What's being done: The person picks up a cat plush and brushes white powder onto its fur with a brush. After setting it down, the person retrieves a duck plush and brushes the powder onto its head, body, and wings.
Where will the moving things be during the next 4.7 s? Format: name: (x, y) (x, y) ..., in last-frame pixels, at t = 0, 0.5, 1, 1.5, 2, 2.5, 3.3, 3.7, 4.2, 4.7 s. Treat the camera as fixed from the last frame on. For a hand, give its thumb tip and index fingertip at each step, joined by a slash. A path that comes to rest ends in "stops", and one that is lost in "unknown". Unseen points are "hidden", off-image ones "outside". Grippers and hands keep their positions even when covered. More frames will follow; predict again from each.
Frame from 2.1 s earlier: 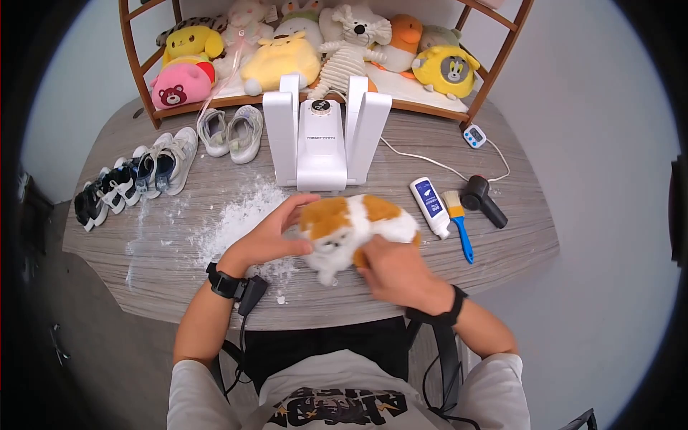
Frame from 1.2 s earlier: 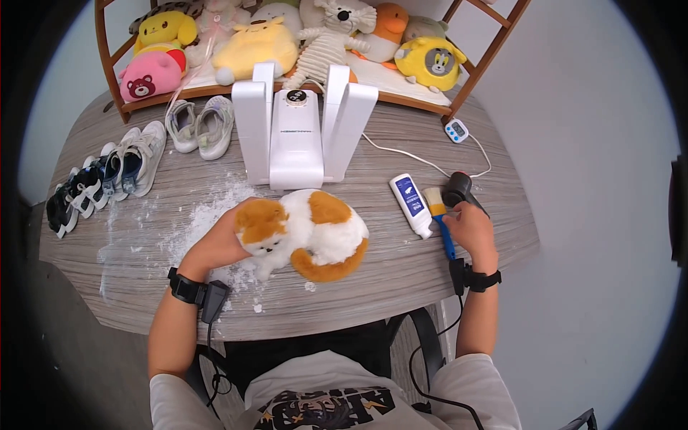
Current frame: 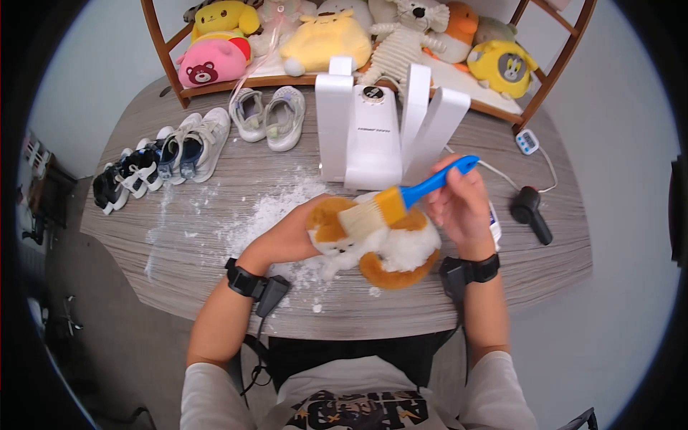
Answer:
blue-handled paintbrush: (404, 198) (417, 193) (388, 207) (392, 237) (403, 245) (411, 234) (460, 211) (465, 208) (441, 220) (471, 204)
right hand: (453, 169)/(437, 168) (460, 173)/(449, 168) (414, 206)/(411, 194) (426, 223)/(424, 208) (432, 230)/(428, 215) (427, 230)/(423, 212) (476, 186)/(476, 187) (483, 184)/(482, 184) (462, 195)/(460, 197) (491, 180)/(489, 182)

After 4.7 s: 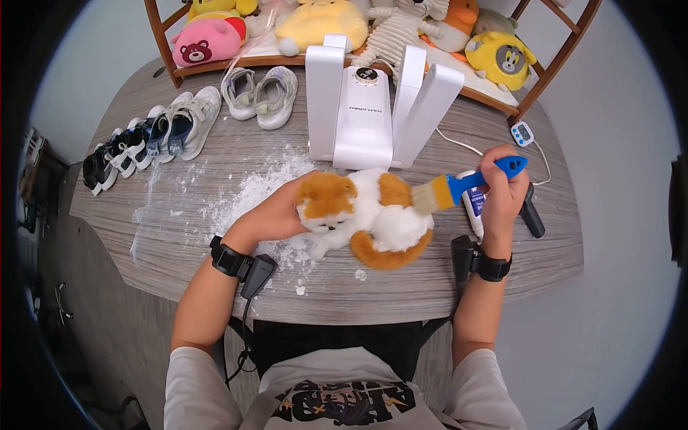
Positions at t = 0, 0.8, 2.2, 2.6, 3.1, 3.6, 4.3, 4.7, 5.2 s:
blue-handled paintbrush: (463, 185) (408, 204) (355, 251) (345, 250) (339, 257) (338, 258) (332, 262) (420, 237) (422, 237)
right hand: (485, 162)/(482, 164) (425, 185)/(424, 187) (372, 257)/(363, 250) (371, 265)/(358, 258) (368, 292)/(350, 275) (361, 290)/(345, 274) (358, 288)/(349, 279) (446, 242)/(435, 238) (449, 238)/(441, 234)

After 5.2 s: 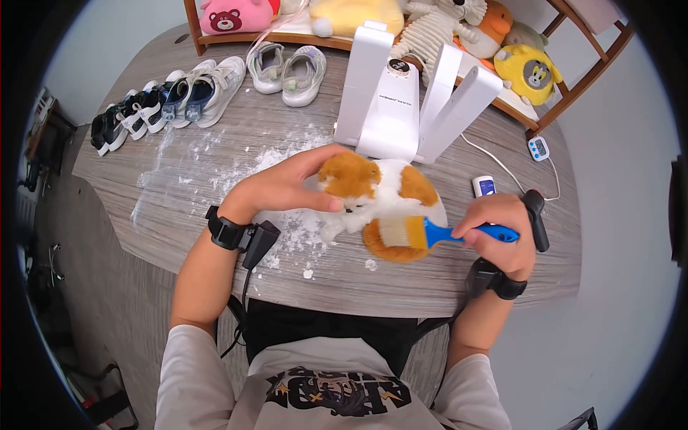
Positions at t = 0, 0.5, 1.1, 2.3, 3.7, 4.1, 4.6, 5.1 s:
orange and white cat plush: (381, 204) (375, 206) (354, 196) stops
blue-handled paintbrush: (443, 233) (404, 226) (437, 213) (420, 216) (449, 193) (437, 179) (409, 208) (446, 202)
left hand: (342, 213)/(360, 160) (343, 212)/(356, 156) (312, 193)/(327, 139) (332, 187)/(338, 123) (327, 167)/(311, 123) (328, 167)/(311, 123) (329, 165)/(316, 124) (321, 164)/(316, 122)
right hand: (469, 238)/(462, 233) (418, 217)/(419, 215) (455, 187)/(452, 198) (444, 191)/(440, 199) (475, 170)/(465, 175) (471, 168)/(460, 167) (438, 192)/(432, 191) (471, 171)/(466, 182)

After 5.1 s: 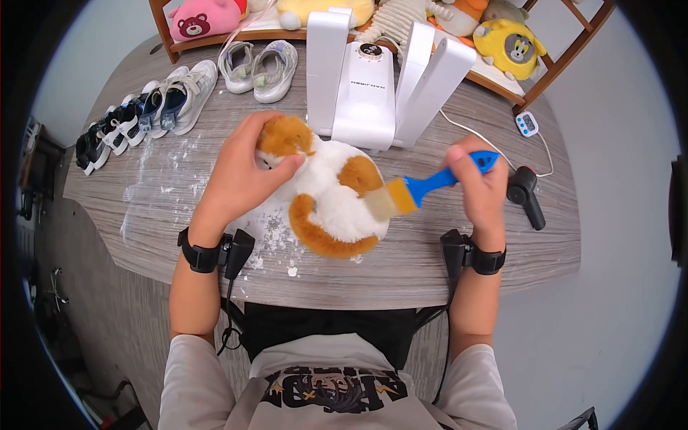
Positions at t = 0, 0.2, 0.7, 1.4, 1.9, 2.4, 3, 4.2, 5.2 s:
orange and white cat plush: (327, 188) (325, 187) (322, 187) (312, 181) (305, 183) (304, 182) (306, 183) (303, 184) (299, 184)
blue-handled paintbrush: (426, 186) (416, 183) (418, 198) (401, 191) (366, 230) (348, 215) (328, 235) (390, 208) (387, 198)
left hand: (291, 159)/(283, 116) (292, 159)/(278, 119) (293, 158)/(278, 117) (279, 149)/(263, 103) (283, 144)/(283, 104) stops
right hand: (450, 151)/(446, 162) (451, 149)/(445, 159) (430, 166)/(424, 180) (428, 170)/(419, 177) (382, 235)/(375, 221) (358, 230)/(357, 220) (345, 242)/(345, 236) (398, 206)/(403, 208) (415, 204)/(410, 200)

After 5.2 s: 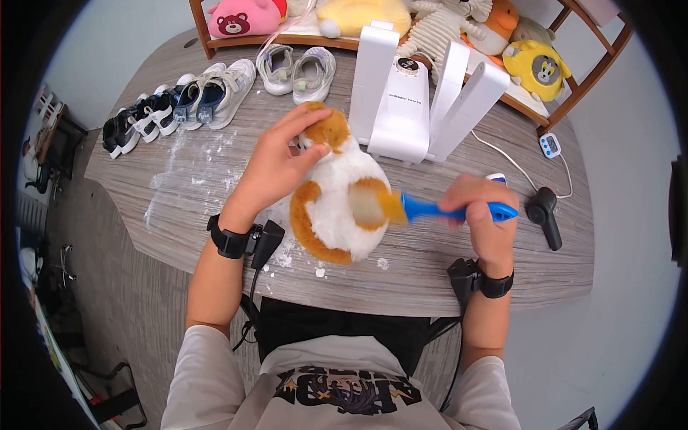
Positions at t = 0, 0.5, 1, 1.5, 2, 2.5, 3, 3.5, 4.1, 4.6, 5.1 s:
orange and white cat plush: (338, 188) (338, 188) (338, 187) (337, 187) (338, 186) (324, 187) stops
blue-handled paintbrush: (425, 207) (410, 234) (392, 264) (376, 236) (391, 243) (403, 228) (391, 215) (388, 233) (353, 277) (372, 234) (332, 267)
left hand: (323, 149)/(328, 111) (319, 150)/(328, 112) (320, 151)/(329, 113) (323, 150)/(330, 109) (318, 150)/(327, 112) (305, 148)/(313, 113) stops
right hand: (450, 214)/(445, 211) (422, 256)/(423, 236) (405, 302)/(400, 271) (390, 281)/(384, 242) (407, 266)/(399, 236) (406, 246)/(412, 233) (400, 240)/(401, 221) (403, 229)/(401, 225) (363, 295)/(364, 278) (389, 268)/(384, 252) (346, 306)/(338, 286)

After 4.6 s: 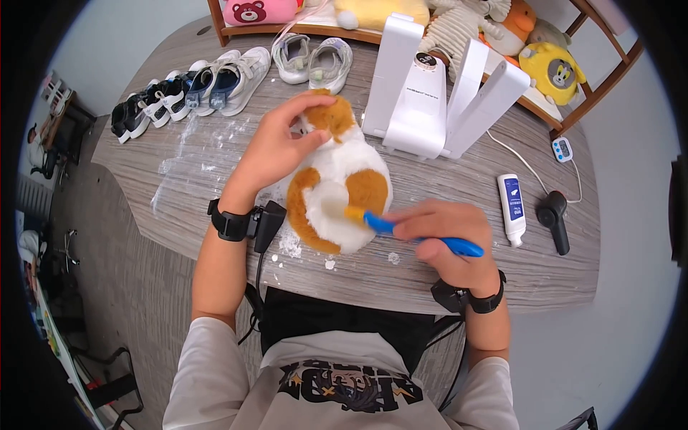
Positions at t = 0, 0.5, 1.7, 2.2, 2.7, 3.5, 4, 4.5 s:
blue-handled paintbrush: (389, 227) (345, 259) (427, 208) (413, 212) (422, 236) (440, 183) (423, 190) (437, 174)
left hand: (324, 137)/(332, 103) (325, 136)/(333, 102) (336, 236)/(328, 182) (327, 233)/(328, 175) (315, 238)/(325, 186) (314, 245)/(326, 183) (288, 248)/(308, 187) (301, 236)/(318, 177)
right hand: (404, 262)/(399, 246) (357, 299)/(350, 278) (433, 208)/(429, 205) (422, 214)/(420, 209) (434, 223)/(428, 223) (442, 200)/(435, 197) (423, 211)/(421, 192) (440, 195)/(442, 183)

